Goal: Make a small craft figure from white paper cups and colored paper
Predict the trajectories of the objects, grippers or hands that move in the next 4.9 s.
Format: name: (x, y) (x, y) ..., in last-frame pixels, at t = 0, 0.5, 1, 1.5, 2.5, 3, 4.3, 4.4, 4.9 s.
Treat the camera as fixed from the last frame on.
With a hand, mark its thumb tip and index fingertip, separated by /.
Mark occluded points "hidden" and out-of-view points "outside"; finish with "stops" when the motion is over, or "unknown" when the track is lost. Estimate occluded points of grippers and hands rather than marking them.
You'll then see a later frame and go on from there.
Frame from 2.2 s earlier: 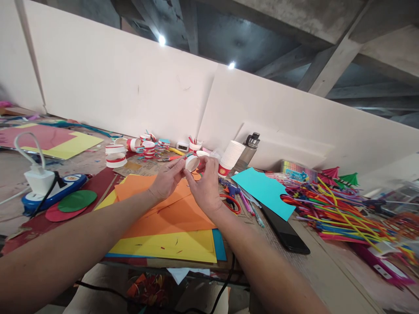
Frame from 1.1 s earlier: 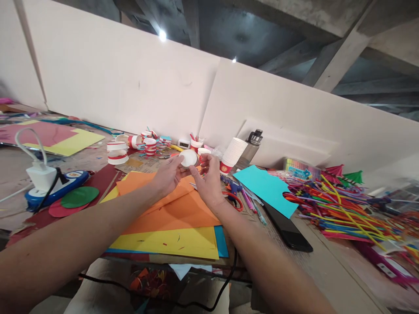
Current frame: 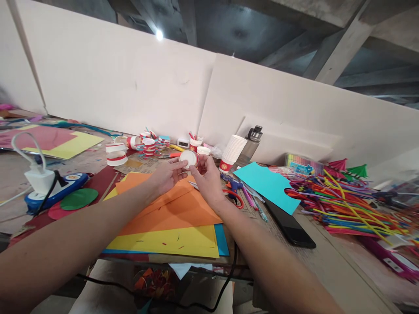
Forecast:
white paper cup bottom: (188, 160) (189, 162) (190, 160) (190, 164) (193, 164) (191, 165) (188, 170) stops

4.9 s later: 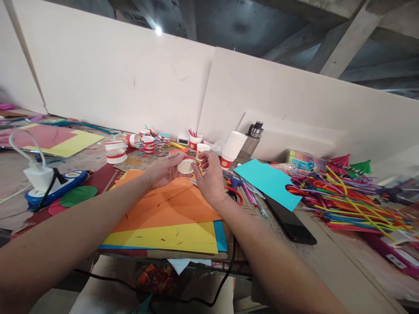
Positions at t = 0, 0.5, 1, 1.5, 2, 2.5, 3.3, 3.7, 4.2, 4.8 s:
white paper cup bottom: (187, 166) (187, 166) (187, 167) (186, 194) (188, 198) stops
scissors with yellow and red handles: (229, 194) (229, 194) (229, 194) (229, 194) (229, 194) (211, 194) (209, 190) stops
left hand: (183, 154)/(189, 157) (186, 158)/(191, 155) (185, 158)/(191, 156) (181, 153)/(186, 150) (177, 149)/(187, 150) (174, 147)/(183, 147) (174, 146)/(182, 141) (179, 151)/(186, 145) (182, 155)/(188, 148) (183, 157)/(190, 150)
right hand: (196, 163)/(197, 158) (196, 162)/(197, 164) (196, 162)/(197, 166) (191, 186)/(190, 187) (208, 177)/(208, 181) (216, 192)/(219, 186) unknown

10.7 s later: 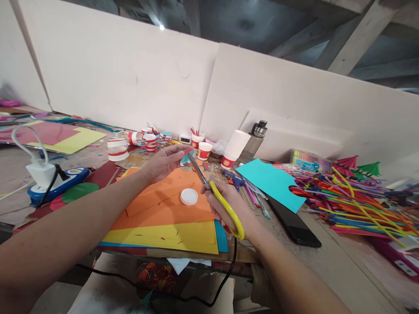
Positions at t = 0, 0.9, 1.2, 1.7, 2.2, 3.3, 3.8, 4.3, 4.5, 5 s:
right hand: (208, 192)/(202, 195) (201, 191)/(202, 195) (204, 184)/(203, 194) (204, 184)/(205, 197) (203, 186)/(205, 198) (203, 186)/(207, 199) (204, 186)/(206, 199) (205, 187)/(205, 199) (204, 187)/(207, 201) (205, 186)/(209, 200)

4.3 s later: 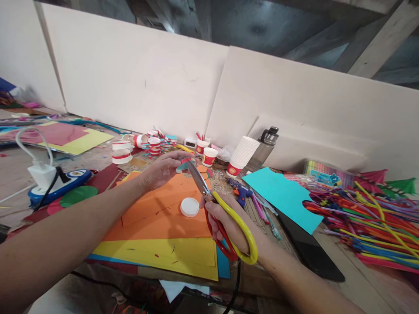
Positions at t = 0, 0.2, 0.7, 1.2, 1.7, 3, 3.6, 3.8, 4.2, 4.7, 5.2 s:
scissors with yellow and red handles: (210, 198) (211, 198) (211, 198) (211, 198) (213, 197) (218, 190) (217, 190) (217, 191) (216, 190) (216, 191) (217, 196)
left hand: (182, 164)/(195, 157) (182, 164)/(195, 157) (182, 165)/(195, 157) (182, 165)/(195, 157) (186, 162)/(195, 156) (190, 161)/(188, 163) (193, 165)/(191, 169) (192, 166)/(190, 170) (194, 167)/(191, 171) (191, 166)/(188, 173) (191, 165)/(187, 166)
right hand: (206, 200)/(206, 214) (205, 200)/(208, 216) (206, 199)/(210, 215) (206, 199)/(209, 215) (207, 199)/(208, 213) (225, 194)/(215, 180) (223, 195)/(214, 181) (222, 195)/(214, 184) (222, 194)/(215, 185) (221, 194)/(215, 190) (223, 198)/(220, 198)

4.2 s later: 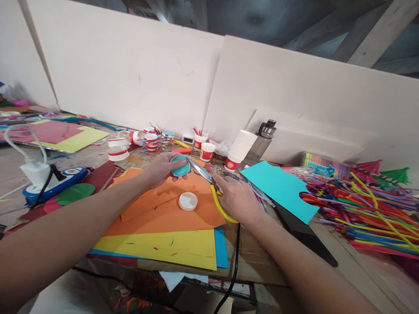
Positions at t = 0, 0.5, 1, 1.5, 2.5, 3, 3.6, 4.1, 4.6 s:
white paper cup bottom: (188, 201) (188, 201) (188, 201) (188, 201) (192, 183) (198, 174) (202, 169) (201, 171) (198, 174)
cup piece with teal paper disc: (180, 166) (181, 166) (180, 164) (182, 162) (187, 165) (192, 171) (193, 172) (193, 173) (192, 176)
scissors with yellow and red handles: (214, 184) (214, 185) (215, 190) (213, 193) (215, 200) stops
left hand: (191, 161)/(188, 166) (188, 160)/(185, 168) (188, 160)/(184, 161) (182, 157)/(184, 156) (187, 159)/(189, 160) (194, 166)/(200, 163) (193, 164)/(200, 161) (196, 166)/(198, 165) (195, 164)/(198, 171)
right hand: (220, 187)/(212, 179) (219, 188)/(213, 184) (221, 192)/(218, 192) (218, 201)/(216, 196) (186, 190)/(189, 176) (193, 180)/(200, 164) (205, 164)/(204, 161) (201, 168)/(203, 163) (195, 171)/(199, 168)

